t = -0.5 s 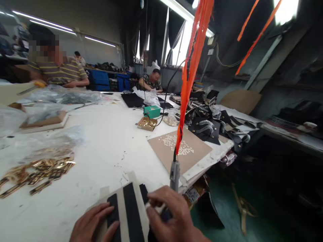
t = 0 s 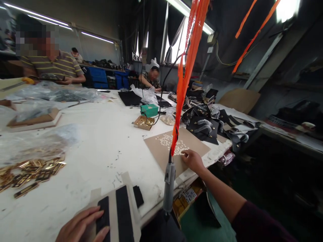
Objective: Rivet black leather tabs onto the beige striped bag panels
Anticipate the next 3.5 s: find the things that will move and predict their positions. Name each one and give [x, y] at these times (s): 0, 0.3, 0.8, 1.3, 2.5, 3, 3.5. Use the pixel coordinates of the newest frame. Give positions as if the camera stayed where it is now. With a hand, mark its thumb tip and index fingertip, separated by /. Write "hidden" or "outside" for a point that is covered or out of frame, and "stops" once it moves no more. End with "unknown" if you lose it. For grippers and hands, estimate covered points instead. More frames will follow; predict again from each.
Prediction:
gray electric screwdriver with orange strap: [169, 186] [169, 186] [169, 186] [169, 186] [169, 186] [169, 186] [160, 189]
small round metal washer: hidden hidden [181, 161] hidden [84, 238] [85, 241] [85, 241]
right hand: [183, 156]/[181, 154] [182, 158]/[182, 159] [180, 165]/[183, 166] [177, 187]/[180, 184] [93, 233]/[95, 236] [153, 222]/[166, 208] [133, 207]/[139, 189]

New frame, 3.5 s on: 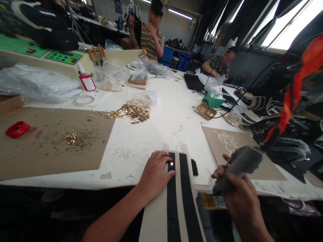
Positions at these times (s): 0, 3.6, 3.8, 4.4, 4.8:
gray electric screwdriver with orange strap: [238, 169] hidden hidden hidden [227, 176]
right hand: [223, 166]/[222, 158] [109, 163]/[118, 154] [56, 153]/[54, 149] [60, 141]/[59, 142] [153, 149]/[153, 149]

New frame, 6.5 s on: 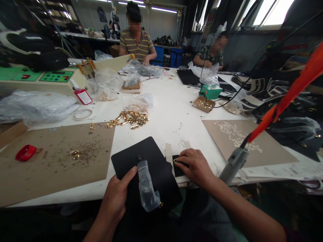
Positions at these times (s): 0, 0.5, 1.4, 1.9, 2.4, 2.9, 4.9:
beige and black striped bag panel: [146, 178] [145, 180] outside [194, 241] [186, 207] [183, 196] [184, 178]
small round metal washer: hidden hidden hidden outside [192, 233] [187, 222] hidden
small gold metal fitting: [175, 161] [174, 163] [180, 168] [185, 171] hidden hidden hidden
left hand: [138, 167]/[137, 163] [138, 167]/[136, 162] outside/[179, 209] [189, 210]/[184, 198] [177, 164]/[176, 164] [173, 160]/[174, 156] [178, 180]/[175, 165]
right hand: [177, 163]/[176, 162] [176, 164]/[174, 164] outside/[205, 239] [200, 212]/[193, 210] [184, 163]/[184, 164] [181, 159]/[182, 160] unknown

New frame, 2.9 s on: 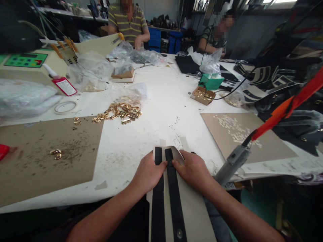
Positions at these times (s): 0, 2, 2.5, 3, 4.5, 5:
beige and black striped bag panel: [176, 202] [177, 182] [175, 176] [171, 190] [173, 192] [175, 195]
gray electric screwdriver with orange strap: [231, 165] [231, 165] [231, 165] [231, 165] hidden [238, 156]
left hand: [166, 161]/[167, 156] [171, 184]/[168, 168] [172, 190]/[167, 171] [169, 186]/[166, 171] [165, 177]/[165, 166] [166, 177]/[168, 166]

